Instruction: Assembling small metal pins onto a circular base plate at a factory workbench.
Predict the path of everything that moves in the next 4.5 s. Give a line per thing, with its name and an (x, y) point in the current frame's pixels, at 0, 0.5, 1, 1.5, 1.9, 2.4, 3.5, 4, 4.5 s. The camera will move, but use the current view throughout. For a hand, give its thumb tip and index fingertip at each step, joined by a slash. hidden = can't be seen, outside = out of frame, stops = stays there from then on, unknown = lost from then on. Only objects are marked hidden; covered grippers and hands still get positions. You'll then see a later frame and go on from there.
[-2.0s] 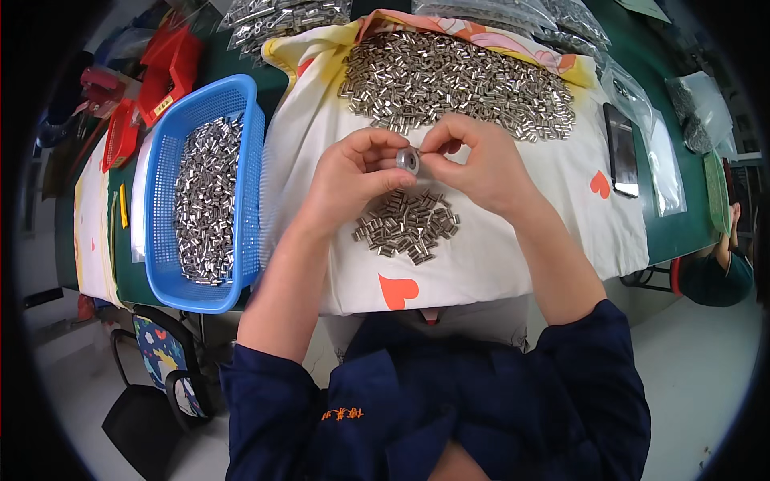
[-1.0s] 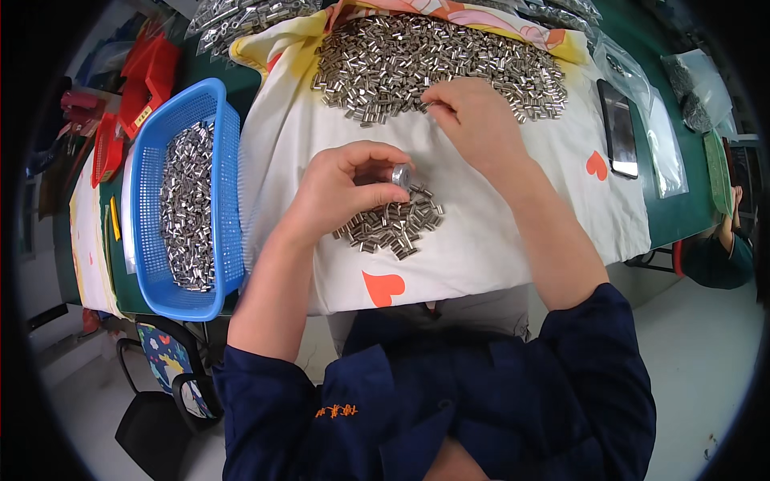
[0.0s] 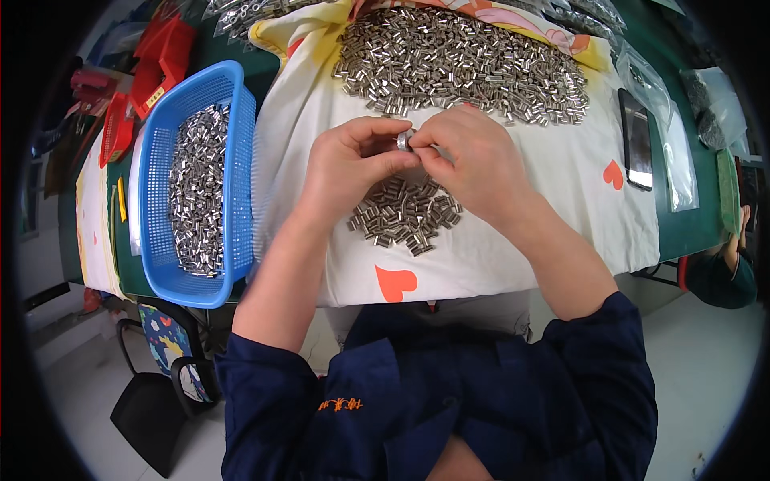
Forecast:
round metal disc with center hole: (405, 141) (420, 164) (417, 163) (409, 144) (401, 134) (407, 139) (423, 176) (404, 142) (410, 156)
small metal pin: hidden hidden (435, 109) (415, 136) (407, 136) (412, 140) hidden hidden hidden
small metal pin: hidden hidden hidden hidden hidden hidden (456, 114) (411, 144) (417, 155)
left hand: (406, 160)/(405, 127) (415, 185)/(417, 151) (412, 184)/(415, 150) (409, 161)/(408, 127) (400, 149)/(400, 118) (408, 153)/(407, 122) (416, 196)/(423, 163) (404, 157)/(401, 126) (413, 170)/(410, 139)
right hand: (424, 146)/(424, 138) (455, 102)/(450, 93) (450, 110)/(450, 104) (426, 132)/(426, 129) (419, 144)/(418, 133) (426, 142)/(427, 135) (465, 120)/(469, 114) (431, 145)/(425, 140) (431, 159)/(433, 147)

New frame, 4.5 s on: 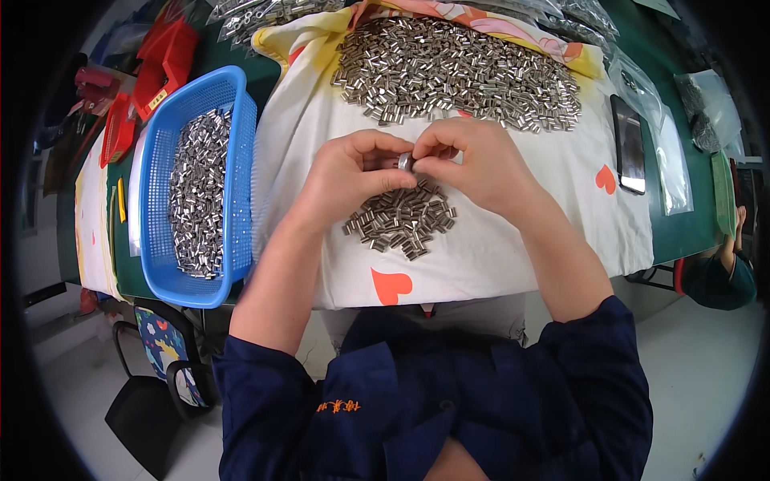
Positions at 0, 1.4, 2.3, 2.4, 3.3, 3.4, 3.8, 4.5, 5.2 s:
round metal disc with center hole: (405, 162) (403, 151) (401, 150) (403, 151) (406, 153) (404, 151) (402, 151) (401, 155) (390, 166)
small metal pin: hidden hidden hidden hidden (420, 140) (411, 153) (408, 155) (406, 159) hidden
left hand: (408, 176)/(406, 146) (401, 168)/(402, 139) (402, 164)/(401, 137) (404, 165)/(402, 138) (402, 165)/(404, 133) (403, 164)/(403, 133) (403, 166)/(402, 139) (404, 170)/(403, 142) (386, 181)/(394, 146)
right hand: (426, 165)/(428, 153) (426, 156)/(422, 143) (423, 157)/(425, 147) (424, 158)/(425, 146) (439, 138)/(435, 133) (430, 152)/(425, 148) (421, 157)/(422, 148) (421, 159)/(421, 152) (418, 155)/(413, 144)

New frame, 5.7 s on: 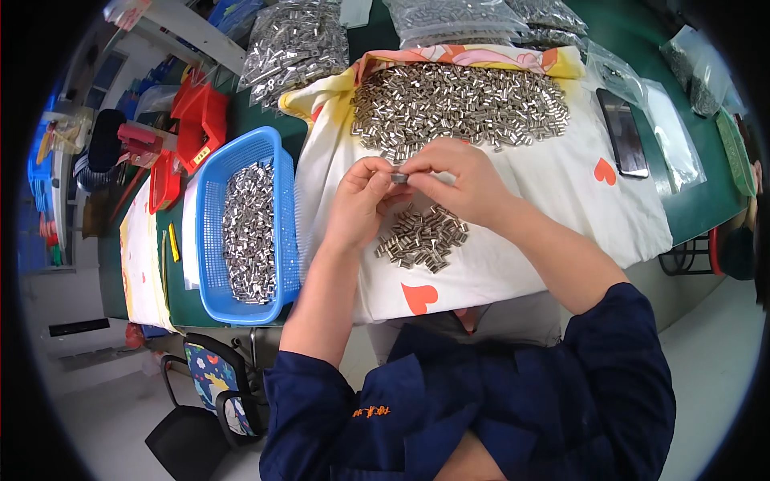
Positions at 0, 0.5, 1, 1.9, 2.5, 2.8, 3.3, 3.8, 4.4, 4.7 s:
round metal disc with center hole: (398, 178) (385, 160) (407, 200) (373, 201) (364, 215) (366, 215) hidden hidden hidden (361, 224)
left hand: (383, 175)/(386, 169) (375, 162)/(380, 154) (394, 201)/(396, 189) (381, 201)/(372, 192) (386, 207)/(375, 198) (386, 203)/(374, 194) (383, 211)/(375, 208) (381, 208)/(370, 198) (403, 239)/(391, 223) (379, 297)/(368, 288)
right hand: (415, 185)/(410, 176) (394, 184)/(396, 173) (416, 216)/(425, 206) (426, 254)/(399, 218) (440, 251)/(434, 236) (438, 244)/(441, 235) (416, 204)/(423, 206) (232, 231)/(246, 220) (318, 227)/(321, 218) (322, 238)/(328, 227)

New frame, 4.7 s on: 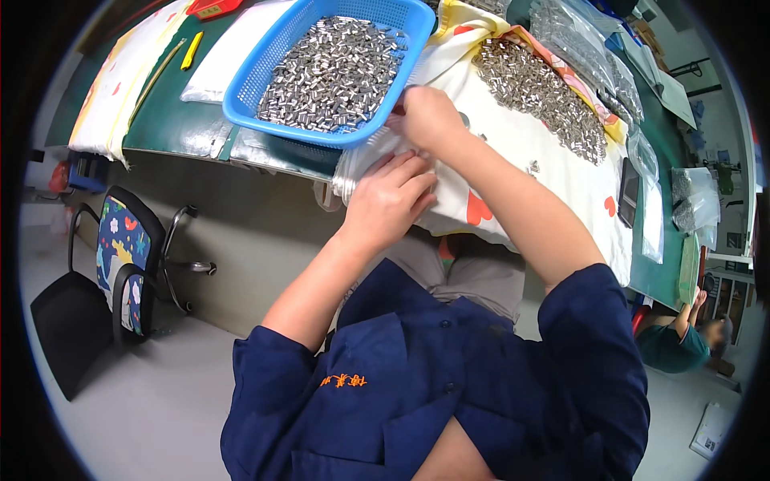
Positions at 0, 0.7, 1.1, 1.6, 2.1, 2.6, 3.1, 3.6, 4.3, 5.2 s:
handful of small metal pins: (478, 168) (478, 168) (470, 164) (471, 194) (471, 220) (471, 241) (474, 237) hidden hidden hidden
handful of small metal pins: (520, 193) (520, 193) (520, 193) (520, 193) (520, 193) (520, 193) (520, 193) (520, 193) hidden (516, 213)
left hand: (429, 196)/(431, 179) (441, 234)/(446, 225) (447, 227)/(460, 231) (457, 220)/(483, 228) (460, 214)/(486, 224) (468, 222)/(483, 229) (466, 196)/(480, 207) (337, 33)/(322, 26) (483, 259)/(488, 267) (493, 229)/(511, 242)
right hand: (388, 119)/(397, 115) (466, 45)/(464, 37) (452, 158)/(461, 140) (461, 188)/(463, 178) (452, 260)/(451, 250) (488, 236)/(488, 220) (543, 240)/(541, 228) (548, 199)/(547, 184) (495, 190)/(496, 176) (504, 204)/(508, 194)

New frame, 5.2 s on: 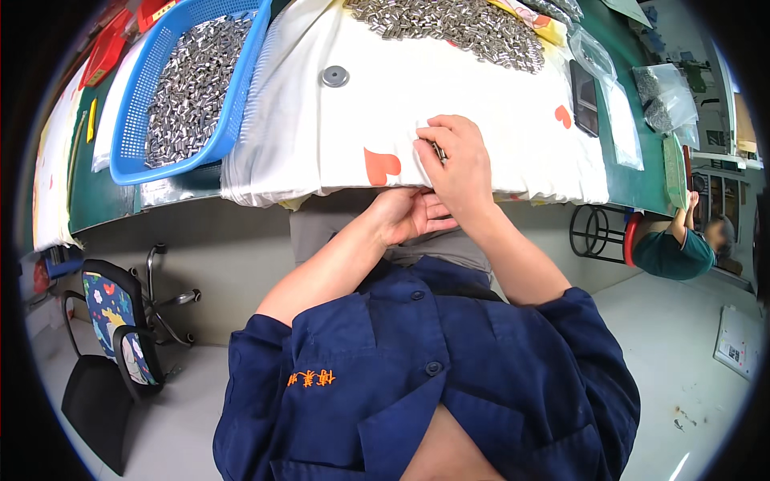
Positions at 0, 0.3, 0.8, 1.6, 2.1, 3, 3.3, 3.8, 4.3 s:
round metal disc with center hole: (334, 77) (334, 77) (334, 77) (334, 77) (334, 77) (355, 58) (384, 43) (398, 50) (406, 60)
handful of small metal pins: (439, 152) (437, 176) (427, 200) (377, 182) hidden hidden hidden hidden hidden
small metal pin: hidden hidden hidden hidden hidden hidden (407, 28) (406, 47) (412, 55)
left hand: (427, 175)/(453, 183) (424, 170)/(451, 172) (425, 167)/(454, 179) (380, 131)/(396, 147) (220, 35)/(220, 18) (356, 69)/(361, 55) (378, 36)/(386, 29) (394, 51)/(400, 37) (402, 58)/(407, 46)
right hand: (424, 145)/(427, 133) (423, 170)/(425, 158) (453, 197)/(451, 180) (503, 200)/(498, 185) (502, 166)/(495, 150) (429, 34)/(424, 28) (419, 29)/(413, 27) (420, 49)/(417, 43) (423, 56)/(421, 51)

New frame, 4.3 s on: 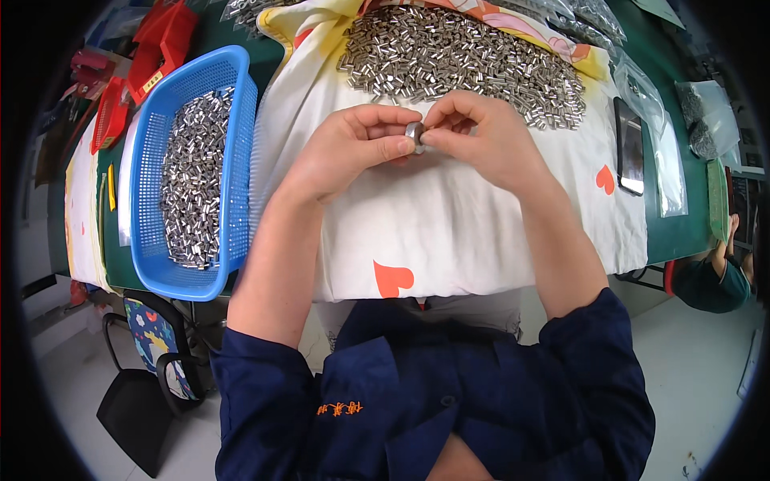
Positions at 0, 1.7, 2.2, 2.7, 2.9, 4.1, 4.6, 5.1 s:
round metal disc with center hole: (415, 137) (423, 158) (413, 131) (413, 132) (411, 143) (411, 132) (417, 152) (417, 144)
small metal pin: (421, 133) hidden (399, 213) stops
small metal pin: hidden (441, 108) (427, 118) (418, 134) (419, 138) (402, 202) stops
small metal pin: hidden hidden hidden hidden hidden (417, 137) (399, 160) (382, 182)
left hand: (407, 143)/(415, 118) (415, 171)/(422, 145) (405, 141)/(410, 115) (408, 143)/(410, 116) (408, 151)/(413, 125) (406, 142)/(411, 117) (411, 159)/(416, 134) (410, 157)/(417, 129)
right hand: (433, 135)/(431, 125) (449, 111)/(450, 106) (439, 122)/(435, 116) (433, 134)/(431, 127) (430, 145)/(428, 135) (431, 134)/(428, 127) (450, 120)/(447, 113) (444, 115)/(445, 112)

